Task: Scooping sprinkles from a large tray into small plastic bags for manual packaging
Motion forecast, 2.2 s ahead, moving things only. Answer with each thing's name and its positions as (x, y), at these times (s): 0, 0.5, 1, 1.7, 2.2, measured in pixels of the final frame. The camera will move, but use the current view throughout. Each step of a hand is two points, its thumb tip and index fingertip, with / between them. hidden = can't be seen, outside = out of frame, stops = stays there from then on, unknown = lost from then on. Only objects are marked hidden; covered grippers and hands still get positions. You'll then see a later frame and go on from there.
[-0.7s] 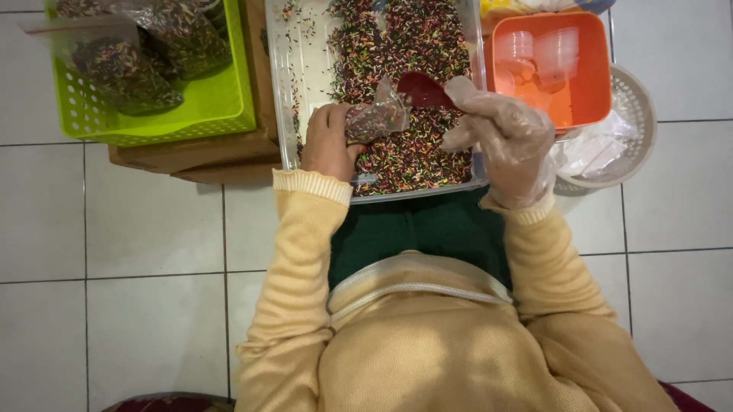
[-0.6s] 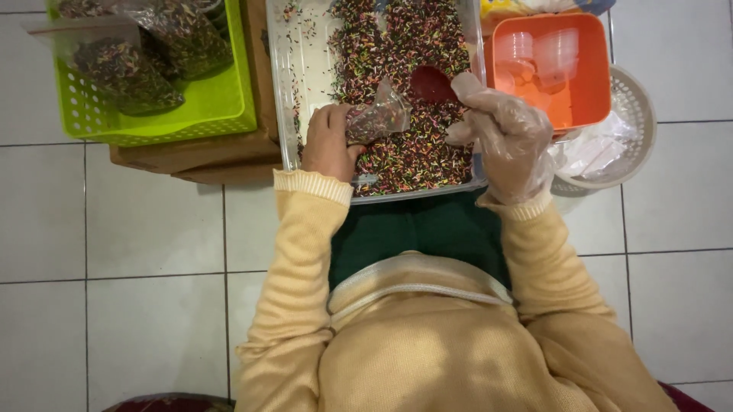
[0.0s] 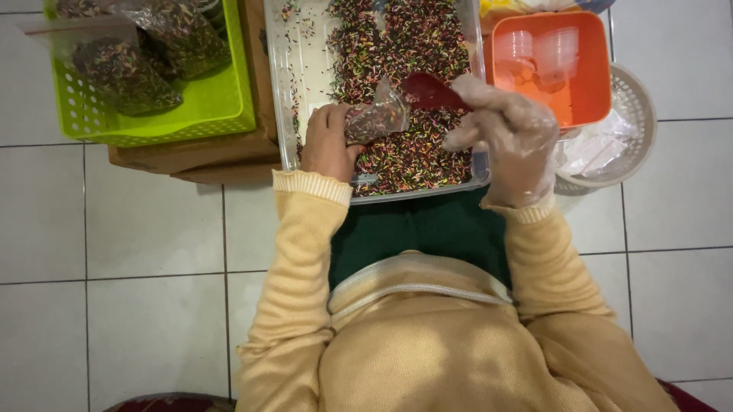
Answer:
small clear plastic bag of sprinkles: (377, 118) (377, 117) (373, 117) (358, 119) (351, 120)
dark red plastic spoon: (436, 93) (438, 94) (455, 74) (465, 79) (474, 90)
left hand: (361, 148)/(346, 106) (362, 149)/(347, 107) (359, 150)/(344, 107) (351, 153)/(336, 109) (345, 154)/(332, 111)
right hand: (475, 102)/(464, 95) (469, 98)/(462, 97) (483, 95)/(475, 92) (498, 103)/(486, 101) (485, 113)/(479, 107)

